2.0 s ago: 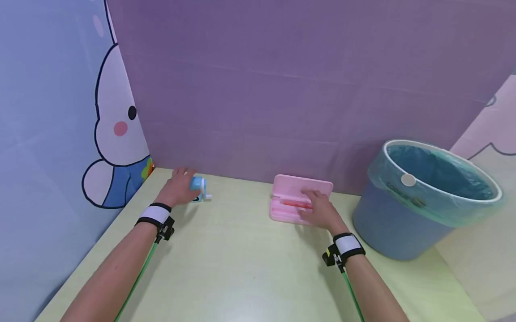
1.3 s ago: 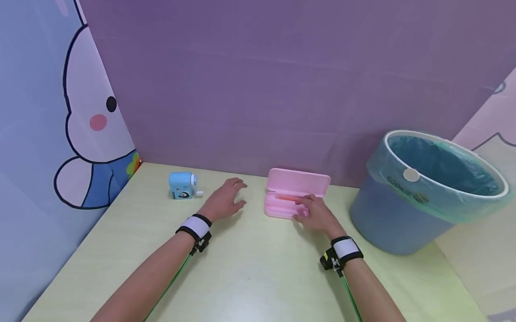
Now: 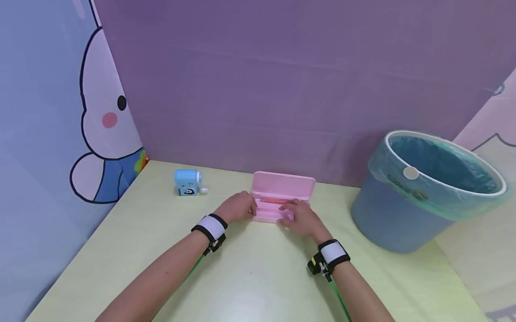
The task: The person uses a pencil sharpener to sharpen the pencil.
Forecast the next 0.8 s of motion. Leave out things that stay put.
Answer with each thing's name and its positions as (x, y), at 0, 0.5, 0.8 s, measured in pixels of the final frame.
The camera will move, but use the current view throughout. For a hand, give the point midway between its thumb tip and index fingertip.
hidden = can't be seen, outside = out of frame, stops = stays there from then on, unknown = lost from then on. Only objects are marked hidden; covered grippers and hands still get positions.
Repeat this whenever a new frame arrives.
pink pencil case: (281, 198) (270, 201) (266, 202)
orange-red pencil: (279, 201) (268, 205) (264, 206)
left hand: (252, 211) (240, 215) (236, 212)
right hand: (276, 212) (264, 215) (266, 211)

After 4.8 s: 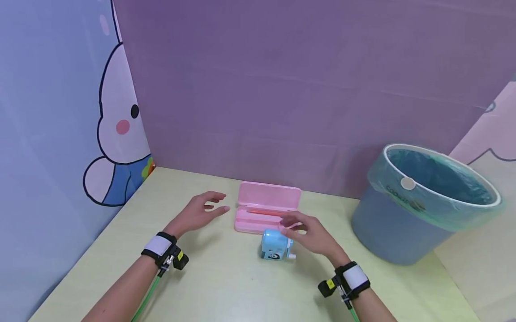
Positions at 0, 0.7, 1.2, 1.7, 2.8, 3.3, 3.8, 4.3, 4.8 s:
orange-red pencil: (268, 212) (267, 213) (270, 216) (273, 195) (234, 224) (238, 235) (241, 237) (246, 235) (247, 234)
left hand: (227, 199) (222, 201) (226, 203) (253, 203) (227, 226) (230, 235) (232, 237) (239, 234) (242, 233)
right hand: (277, 223) (273, 214) (275, 215) (275, 204) (272, 232) stops

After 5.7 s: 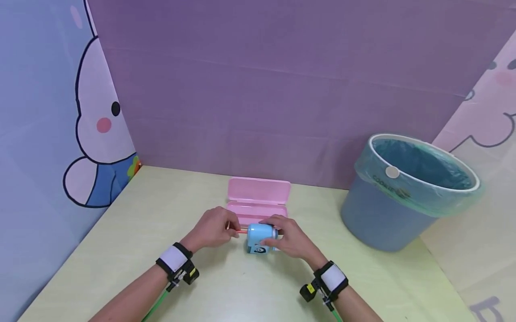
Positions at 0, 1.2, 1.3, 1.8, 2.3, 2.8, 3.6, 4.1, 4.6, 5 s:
orange-red pencil: (239, 231) (217, 231) stops
left hand: (237, 230) (259, 238) stops
right hand: (257, 229) (273, 249) (272, 250) (274, 251) (275, 249) (276, 245) (276, 236) (275, 229) (274, 225) (276, 224)

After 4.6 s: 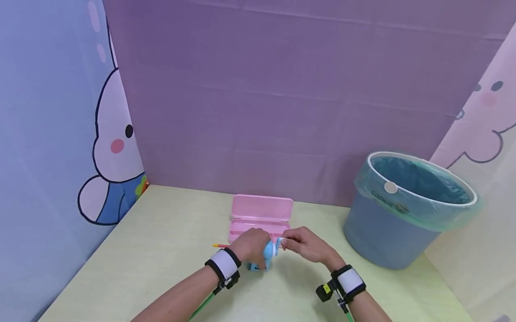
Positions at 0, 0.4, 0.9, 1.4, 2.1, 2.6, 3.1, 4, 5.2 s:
right hand: (278, 240) (279, 238) (280, 238) (279, 236) (278, 236) (276, 242) (276, 243) (279, 253) (279, 266)

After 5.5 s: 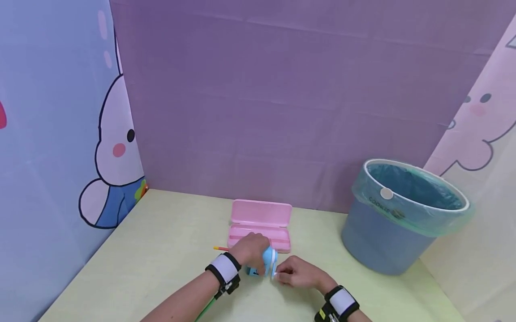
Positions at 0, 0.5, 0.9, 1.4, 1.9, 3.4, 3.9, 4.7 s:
right hand: (277, 273) (276, 273) (277, 273) (277, 271) (278, 266) (279, 249) (279, 246) (279, 243)

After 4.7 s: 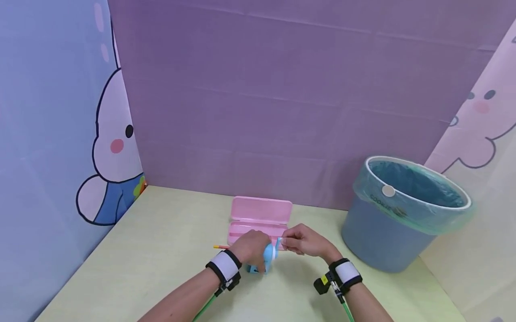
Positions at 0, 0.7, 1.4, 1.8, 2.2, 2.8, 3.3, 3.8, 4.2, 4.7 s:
right hand: (279, 240) (278, 238) (277, 237) (278, 238) (278, 239) (277, 243) (277, 245) (276, 253) (277, 256) (278, 261)

